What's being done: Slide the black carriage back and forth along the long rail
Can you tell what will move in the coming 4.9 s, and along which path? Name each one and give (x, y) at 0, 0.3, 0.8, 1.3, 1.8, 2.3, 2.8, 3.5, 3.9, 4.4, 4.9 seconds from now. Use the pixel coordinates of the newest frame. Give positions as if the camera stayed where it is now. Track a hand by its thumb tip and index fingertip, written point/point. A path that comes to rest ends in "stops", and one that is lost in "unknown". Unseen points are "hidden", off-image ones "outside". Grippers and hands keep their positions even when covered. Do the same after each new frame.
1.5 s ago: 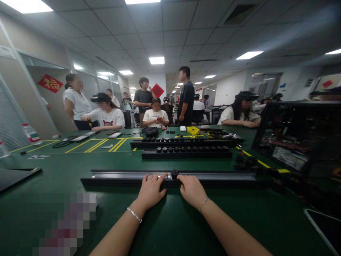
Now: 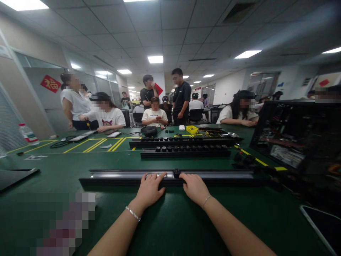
small black carriage: (177, 173) (177, 173) (179, 172) (180, 173) (182, 173) (184, 173) (184, 173) (187, 173) (188, 173) (189, 173) (193, 173)
right hand: (185, 184)/(179, 178) (188, 184)/(180, 178) (190, 184)/(181, 178) (191, 185)/(182, 178) (194, 184)/(185, 178) (196, 184)/(187, 178) (199, 184)/(188, 178) (203, 185)/(190, 177) (204, 186)/(190, 177) (204, 184)/(193, 178) (206, 184)/(197, 178)

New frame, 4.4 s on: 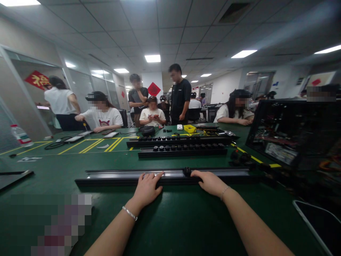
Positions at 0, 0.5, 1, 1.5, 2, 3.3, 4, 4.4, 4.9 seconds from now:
small black carriage: (187, 171) (190, 171) (191, 171) (192, 172) (194, 171) (199, 171) (202, 172) (204, 171) (207, 171)
right hand: (201, 182)/(191, 176) (204, 182)/(194, 177) (203, 182)/(195, 177) (205, 182)/(196, 177) (207, 182)/(198, 178) (212, 181)/(204, 177) (213, 181)/(207, 178) (213, 181)/(210, 178) (213, 178)/(214, 179)

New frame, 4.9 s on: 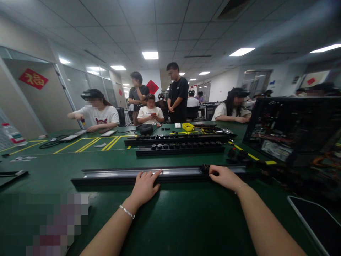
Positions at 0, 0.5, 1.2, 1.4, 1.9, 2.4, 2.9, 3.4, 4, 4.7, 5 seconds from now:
small black carriage: (205, 169) (207, 167) (209, 166) (210, 166) (213, 166) (216, 166) (219, 166) (222, 166) (225, 167) (230, 165) (232, 165)
right hand: (211, 175)/(211, 177) (203, 168)/(210, 173) (204, 167)/(209, 159) (205, 167)/(210, 159) (207, 167)/(214, 159) (210, 167)/(216, 160) (214, 167)/(219, 161) (216, 167)/(222, 160) (220, 167)/(225, 162) (224, 166)/(230, 161) (227, 165)/(231, 160)

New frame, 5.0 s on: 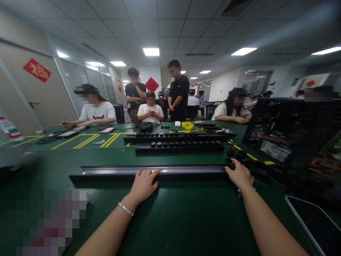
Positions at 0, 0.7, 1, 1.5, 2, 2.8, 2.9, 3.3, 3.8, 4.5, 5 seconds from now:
small black carriage: (231, 165) (237, 166) (239, 165) (240, 166) (243, 166) (247, 165) (248, 165) (249, 165) (251, 165) (252, 166) (254, 167)
right hand: (227, 165)/(231, 160) (230, 165)/(238, 161) (232, 165)/(241, 162) (235, 166)/(240, 162) (237, 165)/(242, 164) (240, 165)/(249, 163) (241, 165)/(250, 163) (242, 165)/(251, 163) (243, 164)/(253, 165) (245, 165)/(252, 165) (247, 165)/(253, 165)

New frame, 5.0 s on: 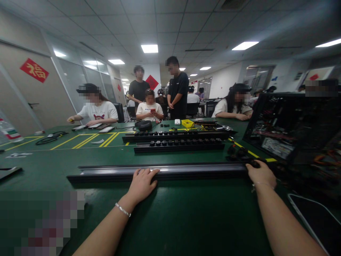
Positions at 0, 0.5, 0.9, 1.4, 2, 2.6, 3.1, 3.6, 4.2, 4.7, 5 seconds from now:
small black carriage: (255, 164) (256, 164) (258, 165) (273, 165) hidden hidden hidden hidden hidden hidden hidden
long empty black rail: (167, 172) (167, 172) (167, 171) (166, 171) (161, 170) (164, 167) (161, 167) (156, 165) (160, 158) (163, 155) (163, 155)
black rail filled with sockets: (180, 146) (180, 146) (180, 146) (180, 146) (180, 146) (180, 146) (179, 146) (176, 142) (172, 149) (173, 172) (171, 179)
left hand: (156, 180)/(159, 171) (155, 179)/(159, 171) (155, 177)/(158, 173) (154, 177)/(157, 173) (164, 179)/(167, 172) (168, 175)/(167, 175) (168, 177)/(169, 174) (167, 174)/(170, 172) (170, 163)/(171, 157) (162, 185)/(168, 178) (159, 187)/(163, 171)
right hand: (247, 162)/(254, 163) (248, 162)/(255, 162) (250, 162)/(257, 163) (267, 163)/(280, 161) (221, 151)/(218, 149) (188, 148)/(185, 146) (177, 154)/(174, 141) (176, 149)/(171, 139) (170, 157)/(167, 143) (175, 182)/(170, 167) (171, 191)/(167, 173)

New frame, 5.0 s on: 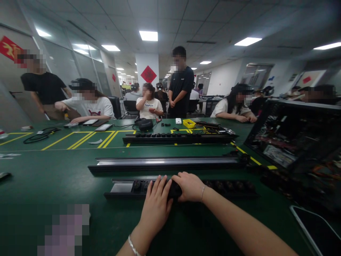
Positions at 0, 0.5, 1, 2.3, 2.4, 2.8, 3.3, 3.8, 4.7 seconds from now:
black rail filled with sockets: (180, 189) (176, 187) (176, 188) (174, 187) (171, 188) (162, 185) stops
left hand: (168, 198)/(172, 181) (166, 196)/(175, 182) (187, 220)/(194, 201) (184, 217)/(192, 199) (182, 214)/(190, 197) (175, 202)/(180, 188) (175, 202)/(180, 189) (174, 201)/(180, 188) (175, 203)/(181, 189)
right hand: (180, 201)/(174, 182) (238, 174)/(241, 168) (237, 176)/(239, 181) (237, 178)/(239, 178) (235, 178)/(237, 177) (216, 180)/(223, 174) (201, 182)/(204, 174) stops

